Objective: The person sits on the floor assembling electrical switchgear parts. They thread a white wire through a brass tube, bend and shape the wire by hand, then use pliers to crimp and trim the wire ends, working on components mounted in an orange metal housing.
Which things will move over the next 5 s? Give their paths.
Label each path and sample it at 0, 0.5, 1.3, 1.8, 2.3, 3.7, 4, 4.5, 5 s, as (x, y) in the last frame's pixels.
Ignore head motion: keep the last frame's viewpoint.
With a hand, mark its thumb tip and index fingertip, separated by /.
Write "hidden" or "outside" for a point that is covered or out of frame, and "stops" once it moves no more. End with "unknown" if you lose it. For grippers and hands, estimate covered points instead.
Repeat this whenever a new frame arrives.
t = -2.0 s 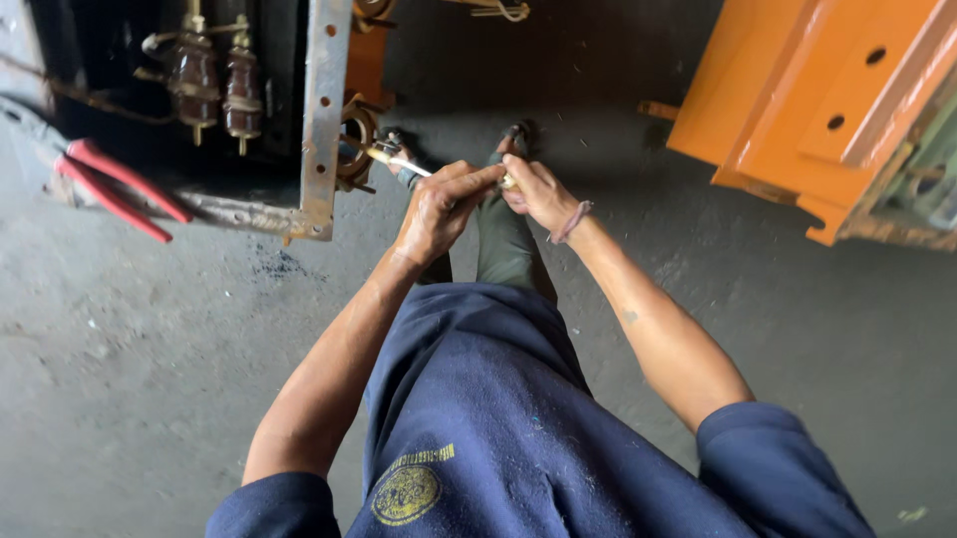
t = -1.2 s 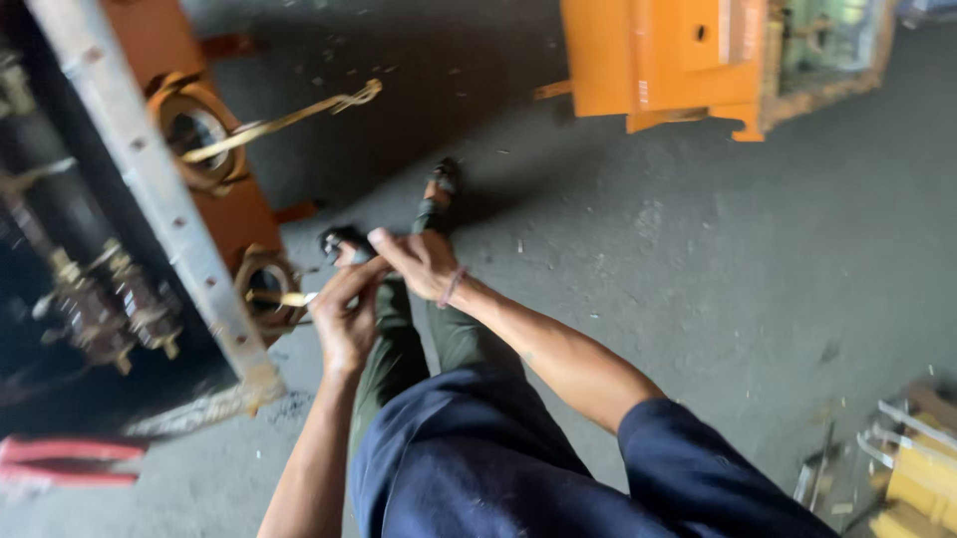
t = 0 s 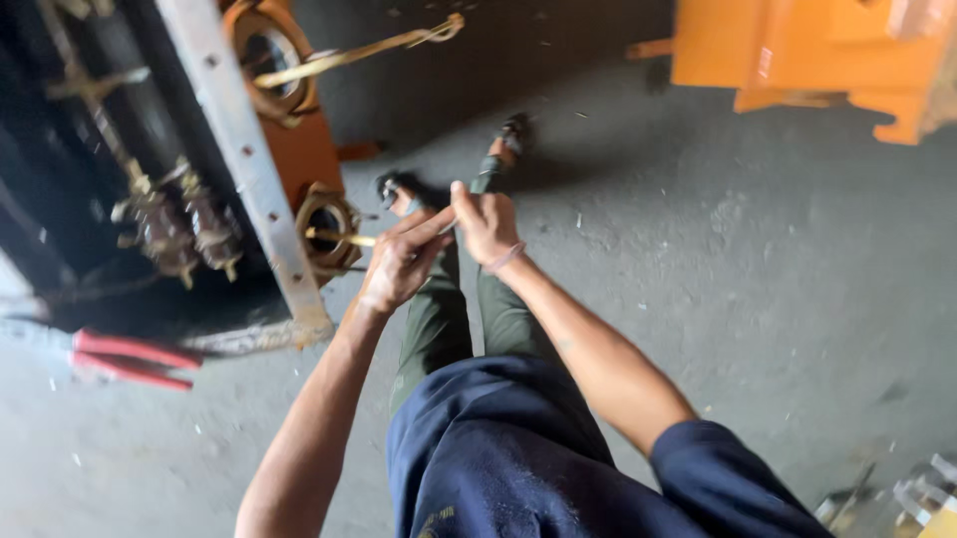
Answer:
sleeved white wire with brass stud: (381, 242) (385, 233) (390, 224) (384, 230) (383, 229) (389, 233) (386, 233) (390, 229) (412, 237)
left hand: (440, 239)/(449, 214) (447, 229)/(457, 199) (440, 225)/(455, 193) (432, 228)/(448, 201) (420, 235)/(445, 201) (413, 234)/(424, 212) (412, 233)/(421, 214) (411, 233)/(416, 212) (425, 236)/(423, 223)
right hand: (452, 187)/(459, 221) (464, 177)/(469, 212) (474, 159)/(482, 197) (458, 168)/(475, 211) (447, 173)/(458, 216) (434, 187)/(443, 223) (439, 182)/(443, 219) (429, 193)/(437, 224) (433, 212)/(443, 229)

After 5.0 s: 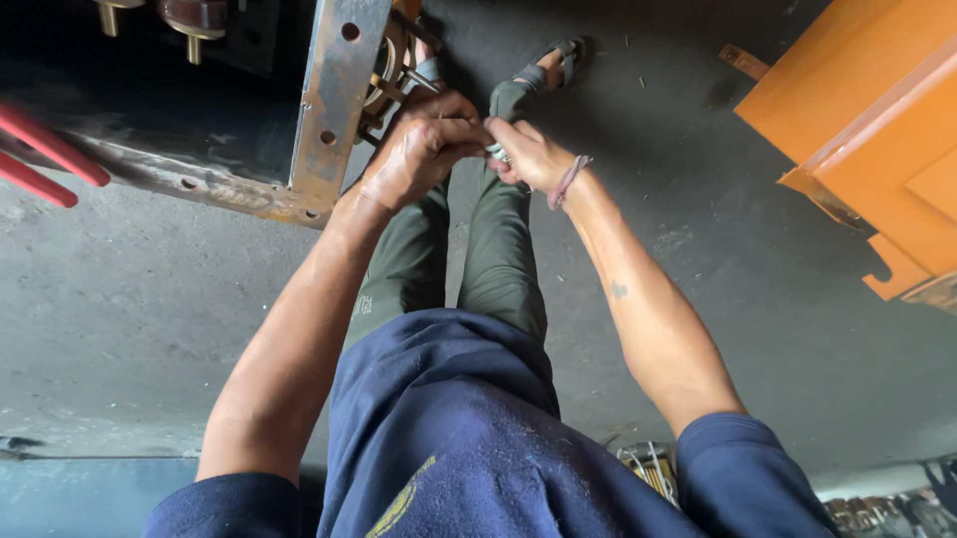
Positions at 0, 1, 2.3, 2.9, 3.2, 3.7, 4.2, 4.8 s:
sleeved white wire with brass stud: (456, 134) (499, 137) (494, 133) (484, 140) (463, 136) (481, 142) (486, 133) (482, 141)
left hand: (483, 150)/(490, 134) (496, 154)/(482, 101) (500, 181)/(482, 95) (477, 150)/(491, 132) (474, 148)/(482, 134) (483, 151)/(494, 122) (495, 191)/(474, 107) (472, 148)/(492, 105)
right hand: (491, 116)/(485, 139) (545, 125)/(527, 159) (559, 146)/(564, 175) (499, 126)/(500, 129) (484, 107)/(474, 105) (505, 120)/(503, 140) (522, 162)/(545, 185) (525, 150)/(541, 187)

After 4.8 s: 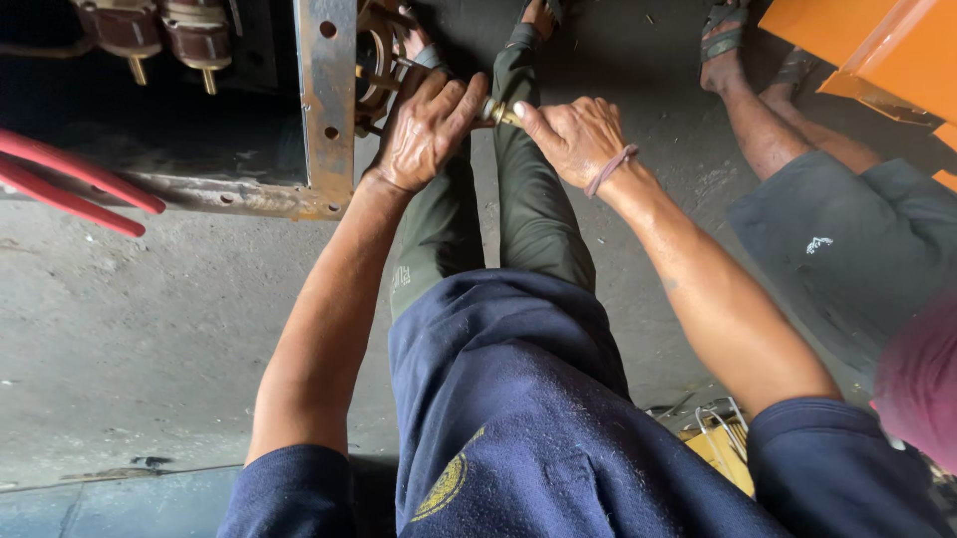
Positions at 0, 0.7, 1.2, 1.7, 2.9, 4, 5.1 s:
sleeved white wire with brass stud: (481, 109) (423, 22) stops
left hand: (472, 117)/(480, 71) outside outside outside outside outside outside
right hand: (521, 108)/(547, 141) (581, 87)/(596, 79) outside outside outside outside outside

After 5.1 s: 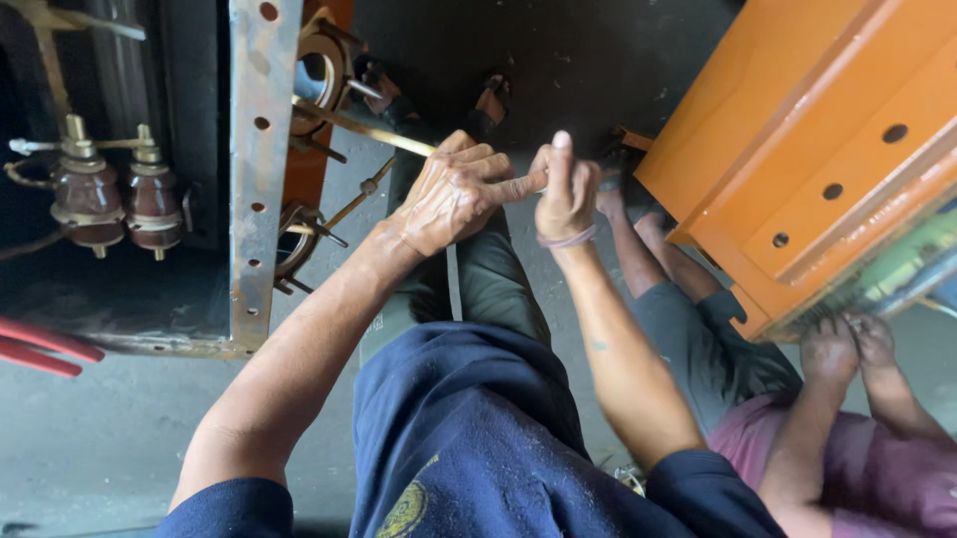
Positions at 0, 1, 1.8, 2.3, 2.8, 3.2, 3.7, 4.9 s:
sleeved white wire with brass stud: (431, 151) (407, 147) (405, 139) (401, 147) (395, 135) (387, 132) (387, 139) (398, 148)
left hand: (496, 206)/(548, 181) (467, 187)/(519, 170) (456, 191)/(509, 171) (454, 194)/(497, 179) (463, 181)/(485, 162) (449, 173)/(477, 160) (452, 175)/(473, 162) (461, 184)/(477, 171)
right hand: (578, 128)/(551, 184) (551, 129)/(521, 169) (539, 128)/(511, 168) (494, 133)/(477, 185) (480, 127)/(457, 165) (471, 130)/(464, 177) (473, 139)/(466, 178) (508, 156)/(525, 201)

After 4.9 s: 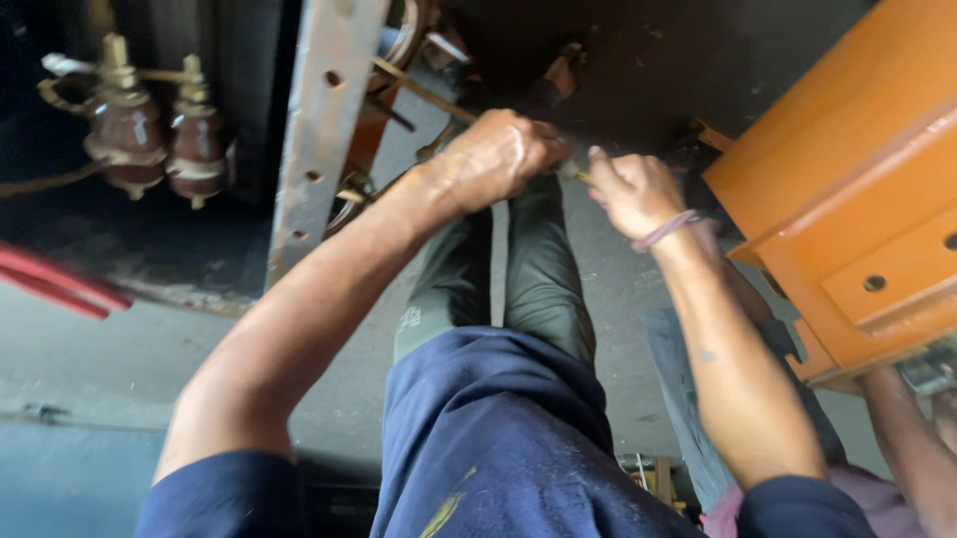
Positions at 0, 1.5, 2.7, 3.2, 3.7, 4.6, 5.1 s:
sleeved white wire with brass stud: (481, 124) (502, 101) outside stops
left hand: (535, 170)/(556, 157) (558, 137)/(581, 85) outside outside outside outside outside
right hand: (595, 145)/(600, 197) (591, 151)/(614, 161) outside outside outside outside outside

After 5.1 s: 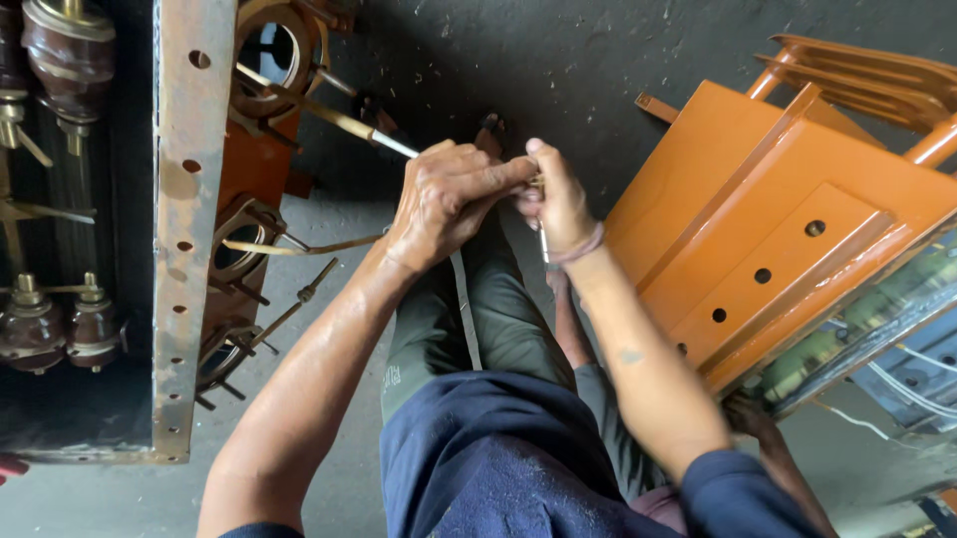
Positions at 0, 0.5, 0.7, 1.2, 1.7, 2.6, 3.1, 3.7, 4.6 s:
sleeved white wire with brass stud: (404, 149) (396, 143) (392, 148) (374, 155) (376, 145) (366, 146) (369, 140) (365, 135) (373, 130)
left hand: (512, 187)/(536, 163) (493, 193)/(529, 170) (481, 187)/(521, 163) (461, 188)/(506, 165) (452, 174)/(502, 154) (434, 173)/(486, 153) (424, 170)/(477, 145) (415, 163)/(474, 146) (417, 158)/(453, 138)
right hand: (552, 131)/(523, 175) (534, 136)/(514, 189) (543, 135)/(522, 186) (504, 131)/(488, 180) (533, 128)/(507, 161) (488, 123)/(480, 179) (496, 121)/(479, 161) (497, 114)/(476, 152) (475, 95)/(462, 150)

